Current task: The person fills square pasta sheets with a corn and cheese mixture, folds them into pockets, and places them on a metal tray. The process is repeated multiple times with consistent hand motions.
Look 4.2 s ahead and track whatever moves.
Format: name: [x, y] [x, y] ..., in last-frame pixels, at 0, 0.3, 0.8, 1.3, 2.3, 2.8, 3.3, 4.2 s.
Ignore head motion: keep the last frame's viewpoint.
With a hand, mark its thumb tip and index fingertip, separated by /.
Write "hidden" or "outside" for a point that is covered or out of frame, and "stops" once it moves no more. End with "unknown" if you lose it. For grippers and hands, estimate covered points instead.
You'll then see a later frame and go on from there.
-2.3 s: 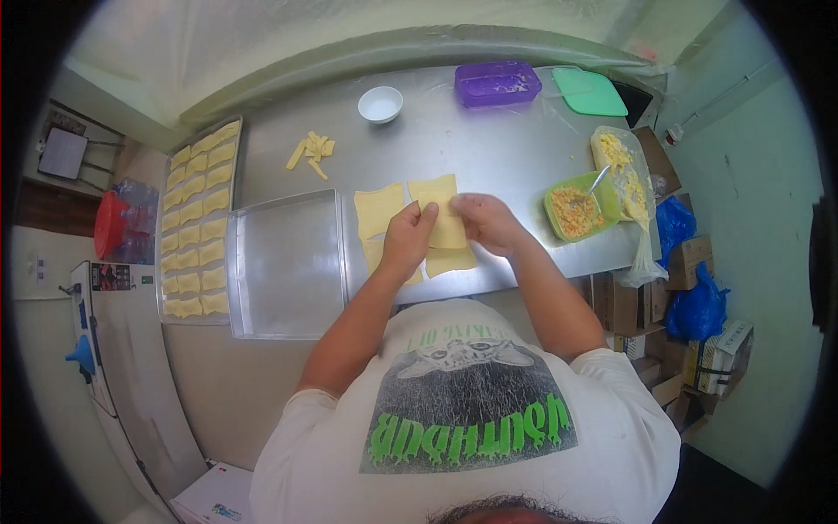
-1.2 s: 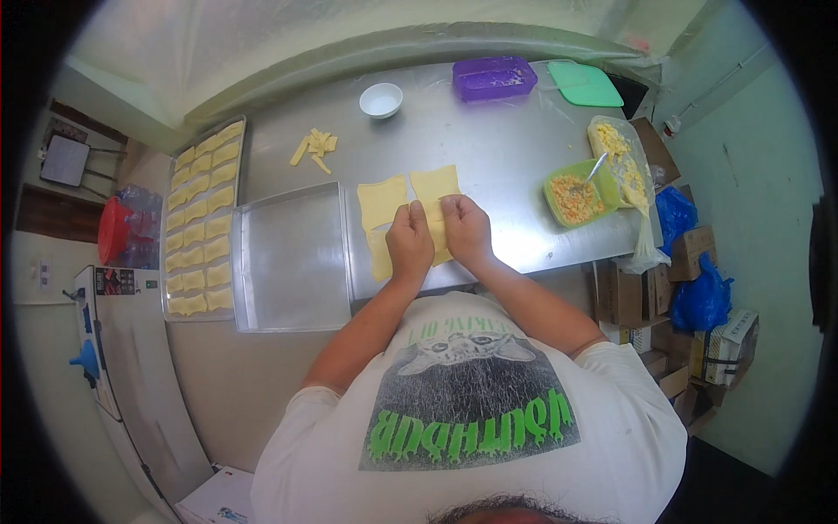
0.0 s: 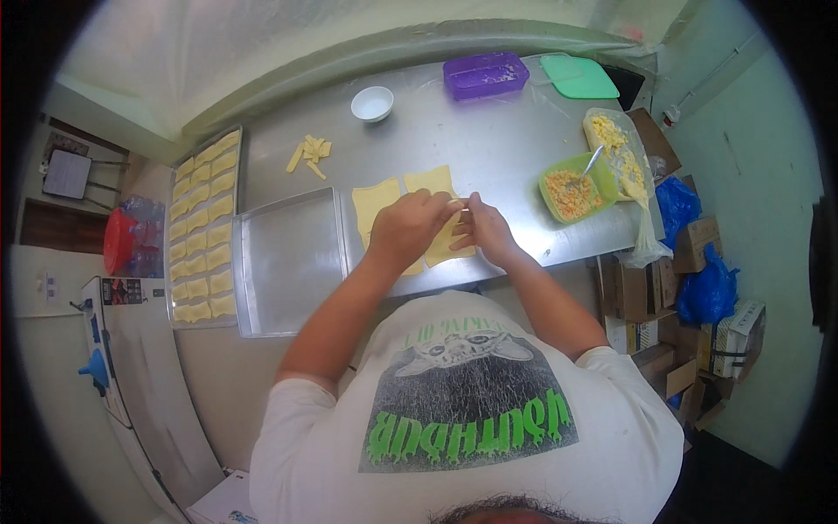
square yellow dough sheet: [449, 225] [458, 205] [446, 208] [445, 217] [449, 217] [460, 220] [476, 224] [477, 217]
left hand: [450, 209]/[439, 205] [462, 208]/[443, 200] [430, 195]/[436, 211] [423, 197]/[430, 214] [436, 201]/[434, 218] [439, 206]/[443, 215] [478, 229]/[473, 231] [462, 202]/[456, 213]
right hand: [462, 204]/[451, 207] [443, 236]/[435, 220] [445, 205]/[442, 203] [458, 195]/[455, 201] [460, 200]/[462, 209] [470, 198]/[470, 205] [484, 227]/[475, 203] [492, 195]/[488, 204]

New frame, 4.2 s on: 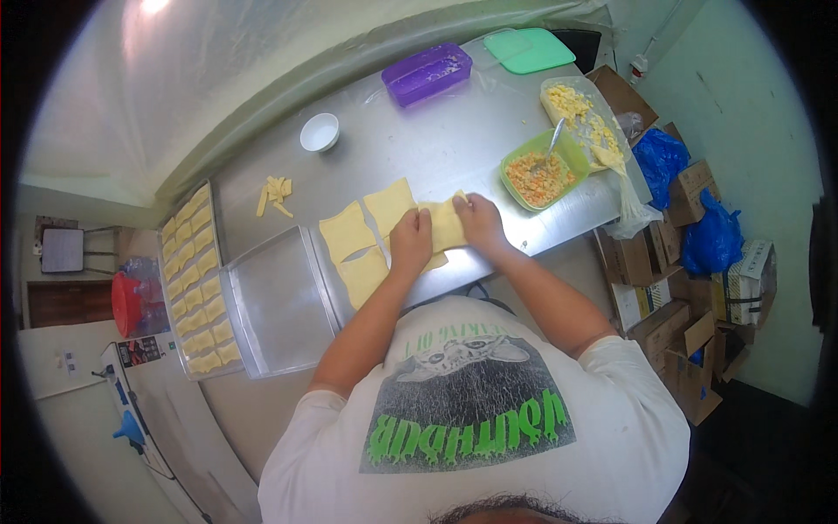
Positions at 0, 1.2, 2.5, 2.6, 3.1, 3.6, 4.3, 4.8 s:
square yellow dough sheet: [445, 223] [432, 185] [450, 182] [451, 182] [439, 180] stops
metal spoon: [550, 145] [550, 145] [550, 145] [550, 145] [550, 145] [548, 151] [550, 181] [542, 197]
left hand: [426, 211]/[423, 222] [440, 195]/[426, 170] [451, 180]/[450, 172] [451, 180]/[452, 172] [458, 216]/[457, 199] [512, 212]/[506, 218] [495, 201]/[493, 209] [493, 200]/[493, 209]
right hand: [454, 197]/[455, 205] [444, 167]/[454, 171] [463, 178]/[458, 170] [464, 178]/[457, 168] [472, 207]/[461, 196] [558, 127]/[563, 112] [571, 184]/[568, 179] [555, 192]/[553, 192]

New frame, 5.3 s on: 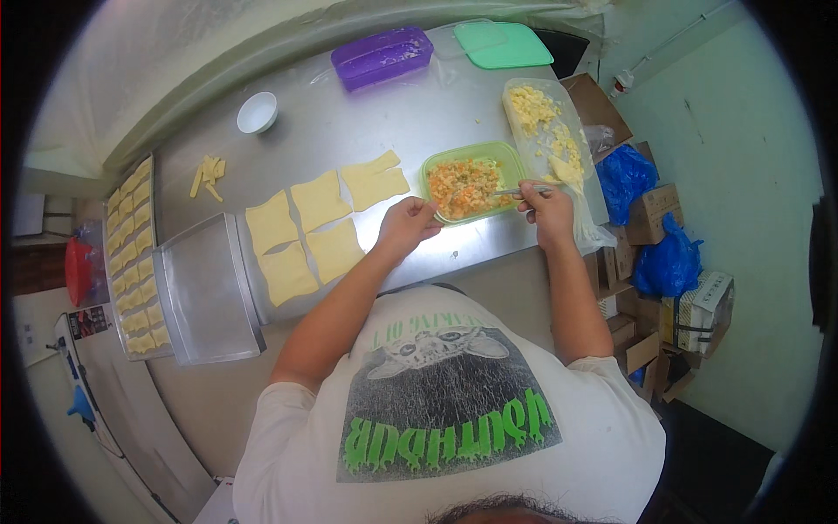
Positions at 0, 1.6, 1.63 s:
metal spoon: [505, 193] [313, 259] [314, 259]
green plastic container of filling: [473, 182] [453, 188] [453, 188]
left hand: [433, 202]/[434, 211] [292, 299]/[278, 282] [292, 298]/[279, 282]
right hand: [523, 185]/[520, 184] [326, 257]/[326, 252] [327, 259]/[325, 253]

